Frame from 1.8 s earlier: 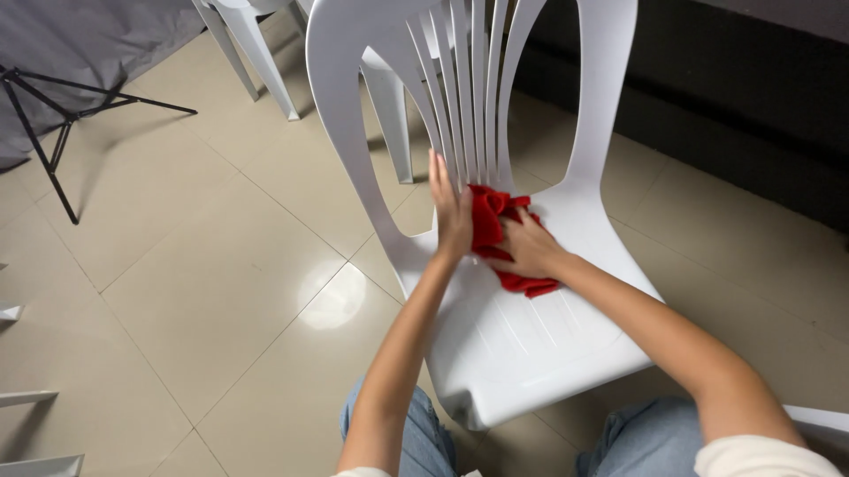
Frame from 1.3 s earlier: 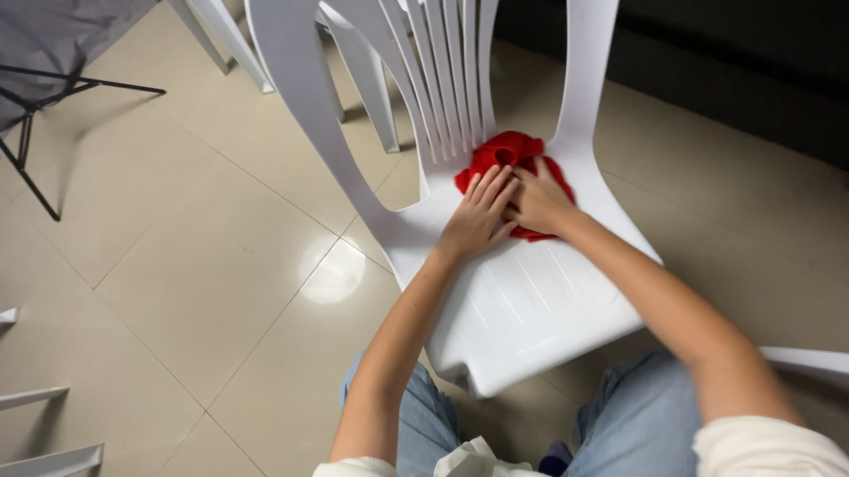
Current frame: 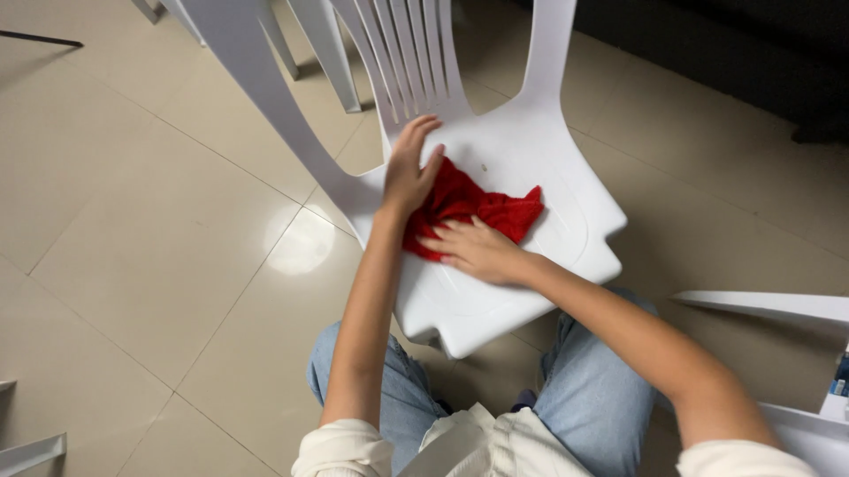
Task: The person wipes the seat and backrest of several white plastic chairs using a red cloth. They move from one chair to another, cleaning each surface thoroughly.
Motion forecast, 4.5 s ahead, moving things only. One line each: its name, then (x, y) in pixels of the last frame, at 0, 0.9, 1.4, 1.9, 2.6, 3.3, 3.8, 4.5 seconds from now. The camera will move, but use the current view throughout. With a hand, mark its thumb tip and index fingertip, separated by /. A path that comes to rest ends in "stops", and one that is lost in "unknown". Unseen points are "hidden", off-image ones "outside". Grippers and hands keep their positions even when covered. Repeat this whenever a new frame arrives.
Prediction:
red cloth: (467, 212) (492, 186) (526, 172) (549, 215) (474, 207) (462, 236) (418, 250) (325, 268)
white plastic chair: (444, 143) (444, 143) (523, 166) (565, 189) (682, 321) stops
white plastic chair: (325, 40) (325, 40) (325, 40) (325, 40) (325, 40) (369, 138) (367, 189) (375, 237)
left hand: (444, 152)/(441, 123) (415, 117)/(423, 99) (419, 159)/(380, 140) (483, 190)/(455, 165) (445, 172)/(451, 167) (420, 174)/(434, 184) (358, 254)/(364, 266) (297, 279)/(285, 247)
right hand: (449, 257)/(431, 237) (497, 141)/(492, 140) (528, 138)/(542, 118) (548, 179)/(551, 173) (518, 175)/(488, 169) (492, 206)/(467, 202) (445, 217)/(424, 217) (339, 238)/(331, 235)

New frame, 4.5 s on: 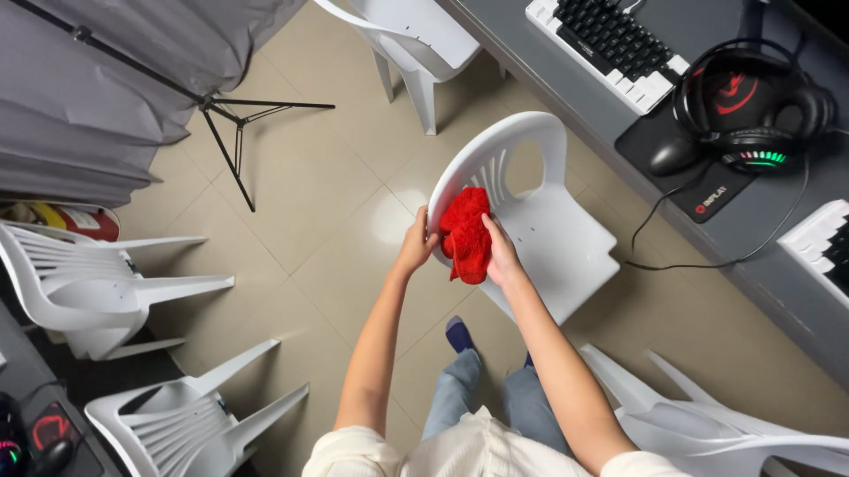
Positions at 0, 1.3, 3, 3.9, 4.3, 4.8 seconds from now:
red cloth: (466, 235) (580, 128) hidden (518, 74) (512, 190) (598, 147)
white plastic chair: (515, 219) (578, 220) (575, 142) stops
left hand: (434, 234)/(430, 204) (574, 130)/(561, 105) (471, 132)/(499, 70) (462, 150)/(493, 107) (495, 213)/(484, 171) (523, 215)/(480, 193)
right hand: (487, 214)/(476, 206) (542, 157)/(556, 132) unknown

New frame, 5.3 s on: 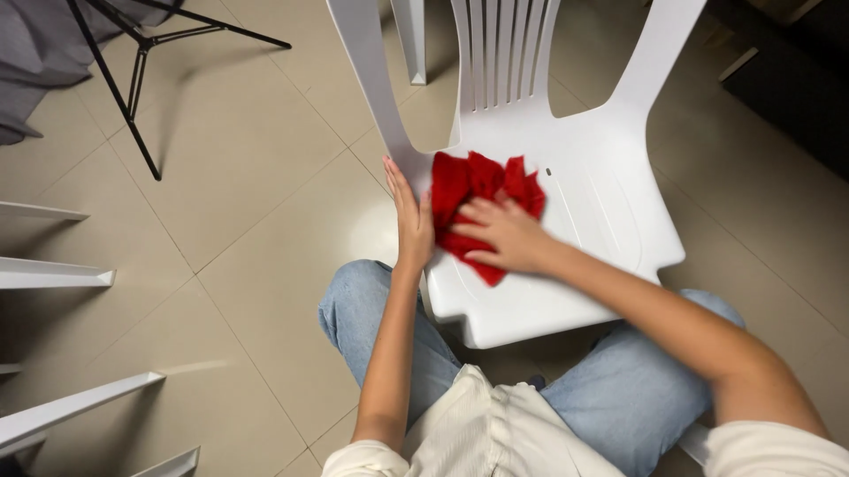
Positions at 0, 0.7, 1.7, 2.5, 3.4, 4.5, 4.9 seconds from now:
red cloth: (483, 209) (470, 250) (632, 139) (637, 112) (595, 126) outside outside
left hand: (426, 190)/(390, 160) (404, 218)/(421, 183) (562, 212)/(560, 175) (606, 150)/(592, 105) (512, 77)/(481, 48) outside outside
right hand: (470, 247)/(462, 219) (454, 287)/(442, 256) (586, 176)/(590, 138) (610, 149)/(606, 121) (545, 134)/(559, 99) outside unknown

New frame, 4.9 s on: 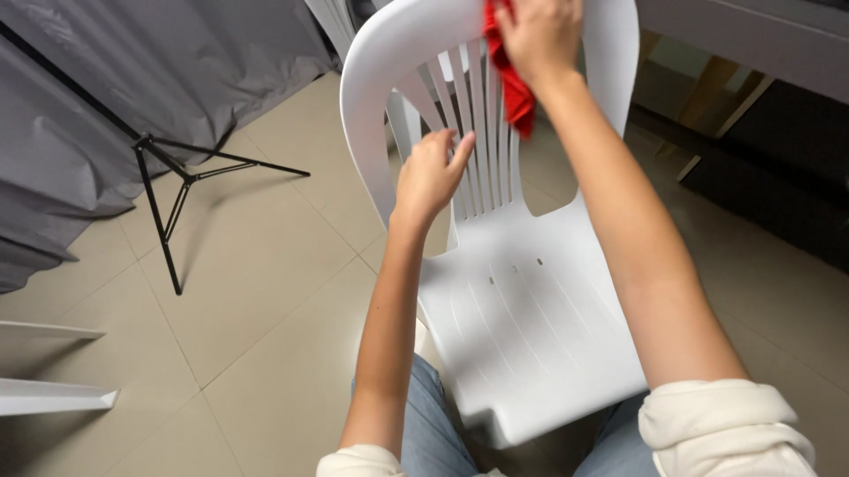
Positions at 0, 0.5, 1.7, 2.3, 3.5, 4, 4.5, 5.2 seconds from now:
red cloth: (526, 52) (538, 46) (501, 288) (495, 306) (455, 100) (490, 79) (484, 157) (501, 261)
white plastic chair: (501, 228) (501, 228) (501, 228) (501, 228) (501, 228) (500, 218) (483, 267) (609, 431)
left hand: (472, 130)/(453, 134) (529, 6)/outside (479, 277)/(455, 245) (460, 267)/(436, 238) (403, 75)/(399, 79) (423, 84)/(411, 67) (428, 178)/(406, 145) (467, 249)/(466, 239)

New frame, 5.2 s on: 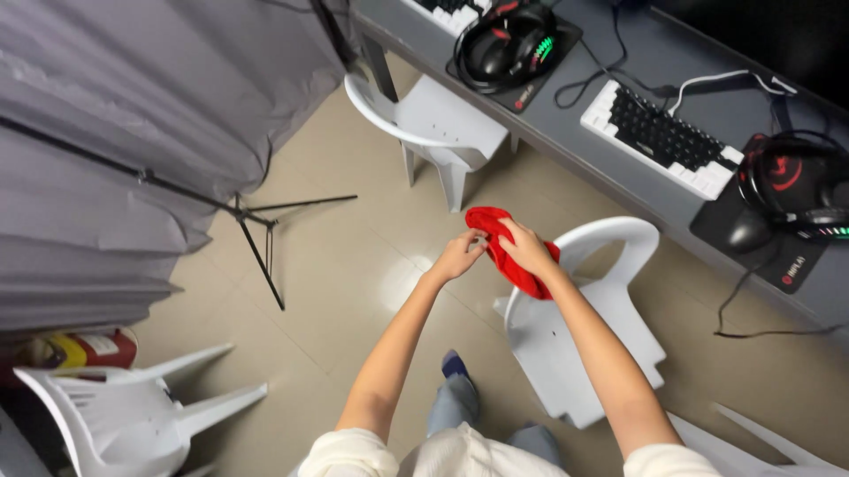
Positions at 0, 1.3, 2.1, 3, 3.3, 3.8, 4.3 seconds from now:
red cloth: (512, 252) (406, 245) (423, 235) (390, 236) (423, 206) (414, 226) (397, 247)
white plastic chair: (427, 130) (431, 184) (383, 192) (375, 210) stops
left hand: (484, 241)/(483, 229) (381, 216)/(377, 212) (320, 171)/(317, 146) (391, 255)/(371, 232) stops
right hand: (501, 231)/(500, 214) (409, 244)/(409, 228) (418, 248)/(422, 228) (384, 247)/(383, 232) (418, 214)/(409, 196) (405, 235)/(395, 216) (386, 255)/(377, 239)

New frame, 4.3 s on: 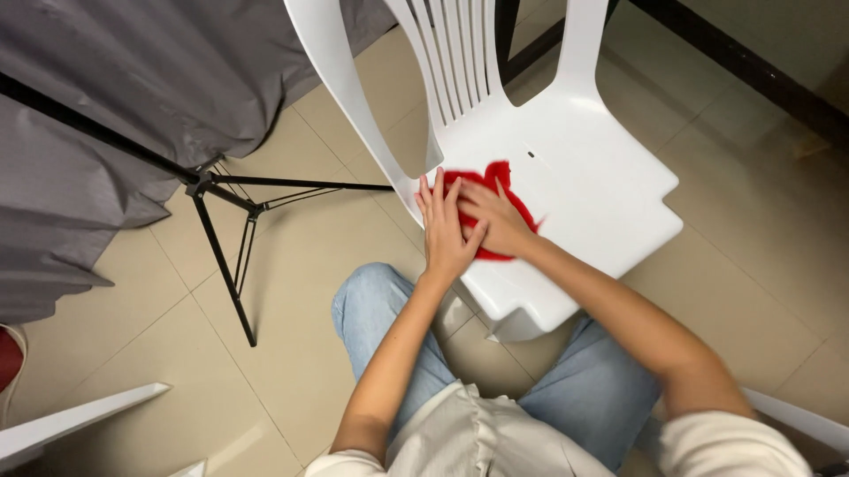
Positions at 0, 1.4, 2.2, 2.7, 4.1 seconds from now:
red cloth: (486, 212) (497, 213) (548, 244) (561, 94) (424, 181)
left hand: (487, 220)/(457, 179) (490, 219)/(482, 196) (528, 224)/(511, 183) (545, 242)/(516, 193) (387, 154)/(362, 125)
right hand: (464, 224)/(452, 196) (482, 229)/(479, 200) (520, 261)/(524, 222) (529, 111)/(546, 66) (419, 190)/(414, 160)

